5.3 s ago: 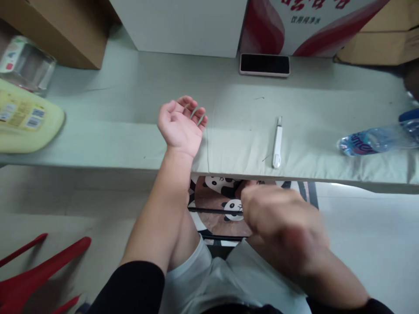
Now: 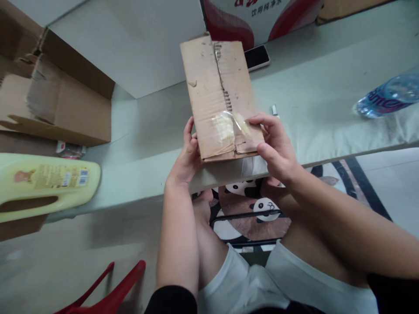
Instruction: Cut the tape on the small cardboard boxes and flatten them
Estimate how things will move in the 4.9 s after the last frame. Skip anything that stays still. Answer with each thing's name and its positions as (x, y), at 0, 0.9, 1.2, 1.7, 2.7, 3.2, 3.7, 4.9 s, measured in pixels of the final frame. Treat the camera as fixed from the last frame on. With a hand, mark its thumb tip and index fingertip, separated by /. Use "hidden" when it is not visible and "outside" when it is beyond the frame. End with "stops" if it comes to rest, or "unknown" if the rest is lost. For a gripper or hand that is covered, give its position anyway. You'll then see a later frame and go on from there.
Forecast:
small brown cardboard box: (221, 100) (195, 148) (194, 153) (210, 164) (224, 156) (225, 142) (219, 143) (230, 164)
left hand: (195, 135)/(196, 121) (153, 141)/(139, 122) (155, 136)/(155, 128) (156, 145)/(165, 123) (169, 154)/(172, 135) (176, 155)/(179, 137) (176, 151)/(181, 137) (221, 150)/(219, 123)
right hand: (256, 148)/(248, 124) (245, 162)/(234, 151) (239, 180)/(222, 170) (261, 178)/(237, 155) unknown

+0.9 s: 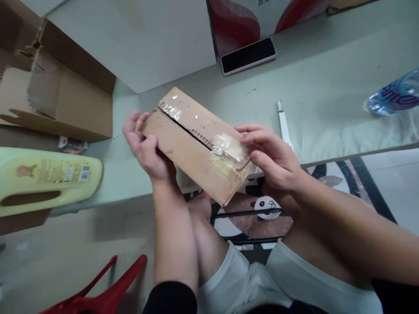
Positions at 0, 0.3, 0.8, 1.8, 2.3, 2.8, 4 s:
small brown cardboard box: (198, 144) (196, 149) (213, 161) (227, 153) (228, 139) (223, 140) (233, 161)
left hand: (155, 136)/(140, 116) (157, 132)/(156, 123) (157, 140)/(166, 118) (171, 150)/(174, 131) (177, 152)/(181, 132) (177, 147)/(183, 133) (224, 146)/(223, 119)
right hand: (250, 159)/(239, 148) (242, 178)/(226, 167) (266, 177)/(241, 152) unknown

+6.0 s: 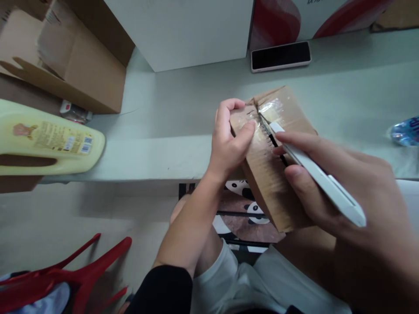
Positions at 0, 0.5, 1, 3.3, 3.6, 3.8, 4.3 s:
small brown cardboard box: (275, 157) (275, 158) (276, 158) (248, 143) (241, 135) (242, 128) (251, 121)
white utility knife: (313, 169) (326, 172) (333, 172) (357, 122) (302, 114) hidden hidden
left hand: (256, 125)/(253, 107) (252, 122)/(244, 108) (252, 122)/(244, 108) (208, 105)/(199, 105) unknown
right hand: (285, 170)/(268, 145) (293, 167)/(281, 139) (298, 165)/(283, 139) (327, 125)/(330, 101) (290, 146)/(285, 123) (289, 145)/(284, 129) (314, 140)/(295, 145)

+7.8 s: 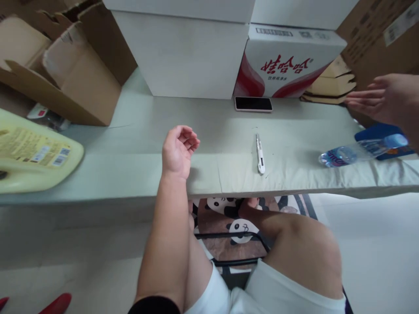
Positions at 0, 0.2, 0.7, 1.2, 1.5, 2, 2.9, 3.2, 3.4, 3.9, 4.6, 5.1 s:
small brown cardboard box: (75, 80) (75, 80) (81, 78) (141, 102) (237, 166) (244, 176) (237, 172) (235, 169) (216, 152) (225, 113) (227, 132) (227, 135)
left hand: (179, 123)/(187, 131) (156, 128)/(165, 136) (109, 143)/(113, 146) (47, 182)/(54, 185) (88, 149)/(127, 135) (187, 122)/(211, 134) (225, 133)/(237, 129) (219, 132)/(230, 127) (193, 125)/(201, 121) (215, 129)/(219, 134) (234, 168)/(226, 175) (259, 157)/(266, 152)
right hand: (372, 84)/(363, 88) (303, 87)/(298, 89) (66, 119)/(43, 113) (109, 110)/(100, 102) (153, 136)/(151, 104) (286, 167)/(311, 141) (299, 173)/(288, 171) (314, 172)/(300, 155) (289, 157)/(283, 147) (278, 173)/(275, 143) (281, 165)/(276, 149) (268, 173)/(266, 159)

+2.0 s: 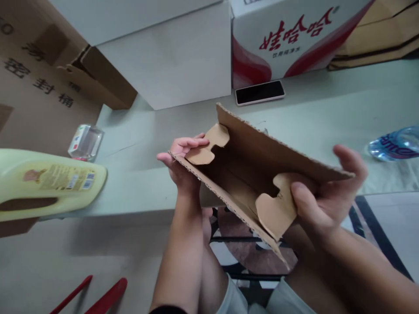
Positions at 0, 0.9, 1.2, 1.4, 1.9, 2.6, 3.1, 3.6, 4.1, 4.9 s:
small brown cardboard box: (255, 181) (258, 177) (257, 174) (233, 155) (238, 112) (240, 136) (238, 142) (239, 140) stops
white utility knife: (270, 148) (270, 148) (270, 148) (270, 148) (270, 148) (270, 148) (270, 148) (270, 148) (269, 147) (368, 192)
left hand: (147, 150)/(193, 149) (213, 143)/(225, 136) (207, 143)/(218, 135) (180, 139)/(187, 132) (203, 139)/(213, 142) (237, 177)/(228, 186) (246, 177)/(259, 166) (236, 177)/(252, 172) (239, 177)/(251, 169) (243, 183)/(248, 168)
right hand: (293, 183)/(326, 147) (315, 191)/(296, 189) (339, 191)/(314, 164) (305, 161)/(297, 146) (284, 189)/(279, 148) (287, 178)/(280, 156) (270, 189)/(265, 170) (271, 185)/(265, 171) (271, 166)/(272, 150) (288, 231)/(364, 186)

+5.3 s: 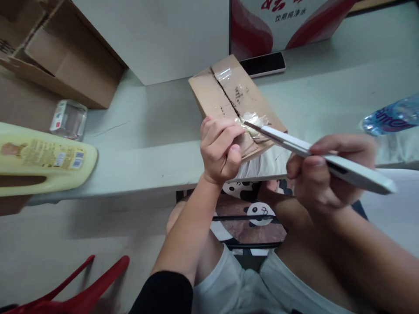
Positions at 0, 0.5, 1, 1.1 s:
white utility knife: (321, 159) (302, 161) (285, 158) (282, 156)
right hand: (305, 159)/(299, 151) (285, 161)/(281, 151) (271, 159)/(268, 150) (266, 155)/(265, 148)

